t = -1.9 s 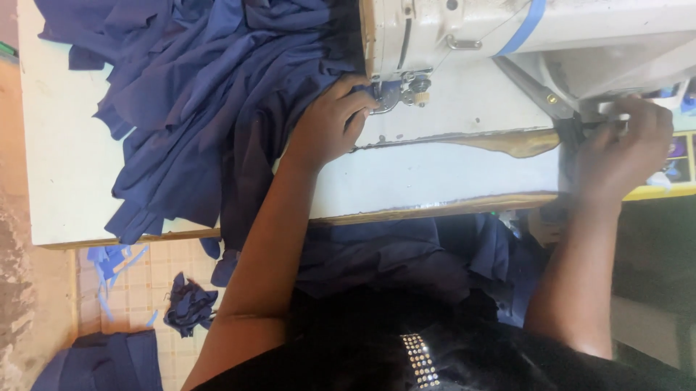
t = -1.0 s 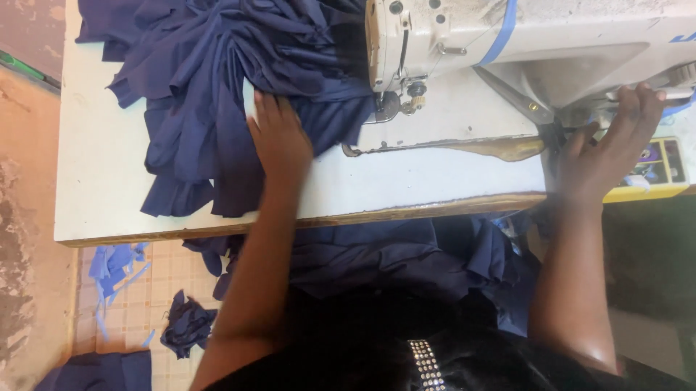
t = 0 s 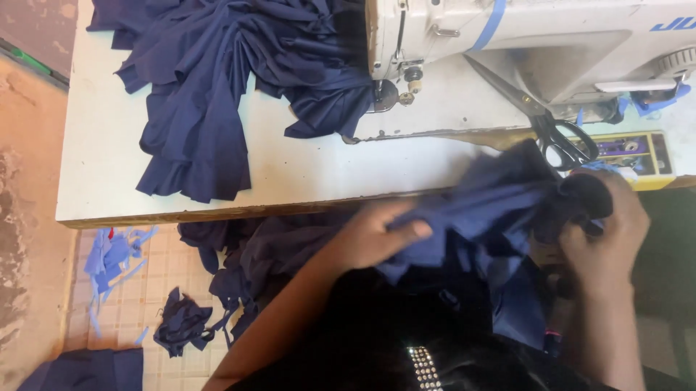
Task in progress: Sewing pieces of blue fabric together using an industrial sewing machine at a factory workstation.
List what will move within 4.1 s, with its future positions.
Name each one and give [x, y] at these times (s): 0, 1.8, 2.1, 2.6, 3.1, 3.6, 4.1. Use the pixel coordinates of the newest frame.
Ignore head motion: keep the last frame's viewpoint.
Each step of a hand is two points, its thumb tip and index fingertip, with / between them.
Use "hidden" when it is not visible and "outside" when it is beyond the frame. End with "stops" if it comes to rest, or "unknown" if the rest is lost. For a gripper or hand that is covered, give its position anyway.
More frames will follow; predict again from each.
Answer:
navy blue fabric piece: [489, 209] [620, 245] [480, 238] [482, 247] [575, 233] [408, 228] [427, 248]
left hand: [432, 228]/[438, 213] [528, 222]/[530, 239] [459, 202]/[449, 228] [462, 231]/[464, 235] [460, 272]/[473, 260] [397, 207]/[403, 189] [382, 184]/[395, 185]
right hand: [568, 216]/[569, 179] [653, 221]/[625, 188] [471, 230]/[462, 231] [456, 256]/[446, 256] outside [445, 190]/[441, 174] [479, 207]/[470, 202]

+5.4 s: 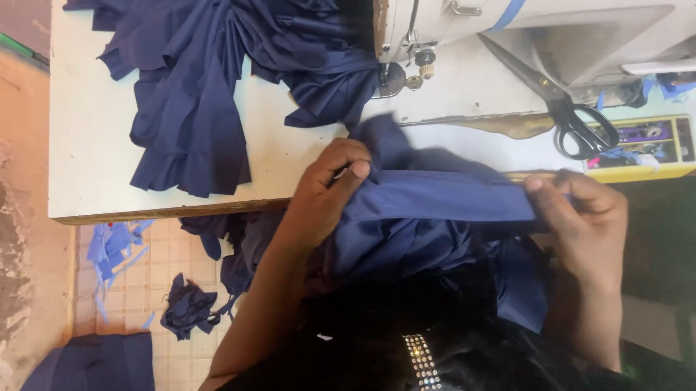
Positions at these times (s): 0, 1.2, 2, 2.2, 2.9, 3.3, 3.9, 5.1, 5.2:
navy blue fabric piece: [424, 206] [424, 207] [381, 177] [385, 176] [409, 159] [405, 157] [398, 144] [341, 145] [339, 146]
left hand: [365, 163]/[370, 171] [406, 171]/[407, 168] [384, 105]/[389, 102] [380, 106]/[382, 99] [402, 118]/[387, 89] [395, 110]/[391, 82] [384, 103]/[397, 79] [360, 83]/[383, 95] [366, 102]/[383, 96]
right hand: [531, 179]/[550, 207] [454, 173]/[466, 155] [427, 135]/[440, 139] [422, 138]/[435, 149] [562, 80]/[588, 68] [580, 91]/[607, 56] [592, 103]/[586, 85] [376, 141]/[382, 125] [379, 141]/[390, 120]

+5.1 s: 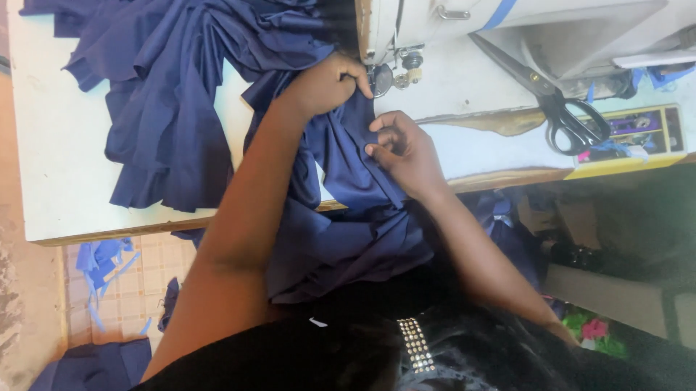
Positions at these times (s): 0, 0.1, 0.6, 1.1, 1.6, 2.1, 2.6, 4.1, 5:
navy blue fabric piece: [332, 152] [330, 154] [302, 144] [299, 126] [299, 121] [299, 136] [308, 127] [294, 106] [290, 82]
left hand: [348, 86]/[373, 98] [355, 106]/[372, 98] [365, 159]/[372, 139] [363, 137]/[365, 134] [368, 137]/[371, 135] [380, 135]/[386, 125] [379, 145]/[379, 120] [388, 114]/[376, 89] [361, 89]/[373, 79]
right hand: [368, 147]/[374, 131] [371, 147]/[381, 126] [371, 146]/[379, 137] [367, 151]/[381, 135] [378, 139]/[376, 139] [376, 142]/[385, 152] [399, 165]/[387, 154] [406, 76]/[416, 83] [595, 94]/[625, 44]

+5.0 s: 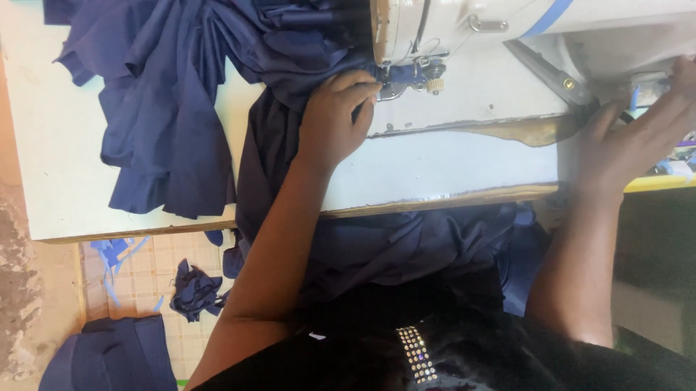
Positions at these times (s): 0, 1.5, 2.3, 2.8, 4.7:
navy blue fabric piece: [283, 109] [234, 141] stops
navy blue fabric piece: hidden [471, 247] [376, 273] [209, 287] [294, 222]
left hand: [368, 96]/[381, 85] [437, 262]/[450, 217] [242, 266]/[276, 208] [160, 265]/[144, 259] [334, 358]/[311, 296]
right hand: [635, 111]/[682, 60] [542, 207]/[539, 204] [613, 188]/[621, 189] [474, 292]/[482, 288] [324, 237]/[311, 194]

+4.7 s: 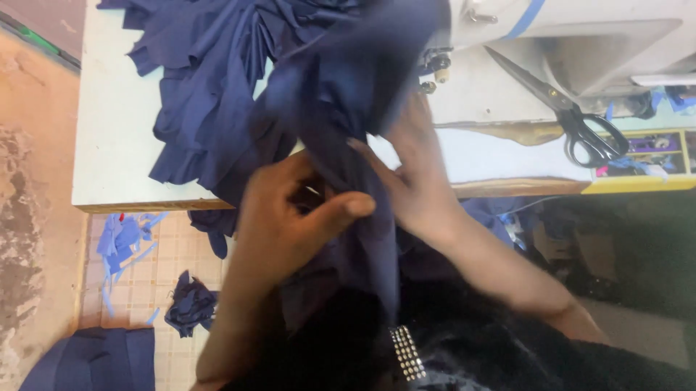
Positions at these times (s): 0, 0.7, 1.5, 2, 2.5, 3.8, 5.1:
navy blue fabric piece: [343, 119] [425, 215] [419, 222] [424, 215] [406, 211] [423, 163] [372, 163]
left hand: [371, 208]/[347, 192] [407, 213]/[412, 204] [408, 184]/[413, 188] [423, 182]/[423, 174] [396, 162]/[393, 158] [419, 117]/[410, 91] [382, 88]/[404, 92]
right hand: [361, 142]/[352, 111] [460, 165]/[451, 184] [447, 183]/[433, 170] [440, 177]/[435, 180] [424, 192]/[427, 174] [594, 78]/[614, 67] [420, 106]/[435, 108]

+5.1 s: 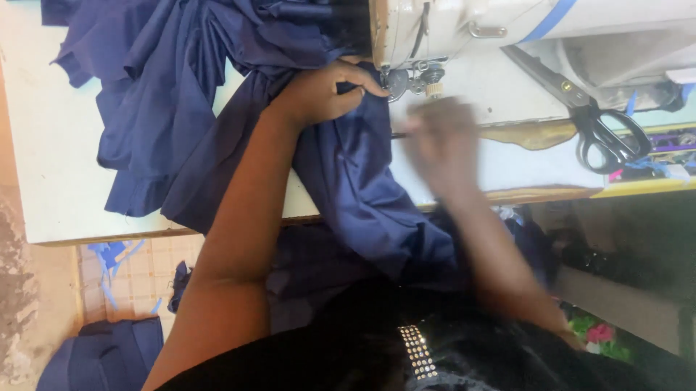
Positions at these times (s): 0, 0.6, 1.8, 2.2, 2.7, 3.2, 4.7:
navy blue fabric piece: [353, 179] [353, 171] [369, 200] [365, 194] [340, 179] [329, 156] [338, 205]
left hand: [359, 92]/[386, 95] [347, 87]/[362, 70] [377, 136]/[375, 136] [390, 155]/[386, 151] [418, 193]/[405, 155] [380, 191]/[392, 177] [353, 115]/[378, 98]
right hand: [404, 118]/[422, 121] [395, 201]/[375, 186] [391, 157]/[395, 150] [397, 146]/[397, 146] [406, 136]/[404, 145] [394, 165]/[398, 152] [435, 86]/[435, 85]

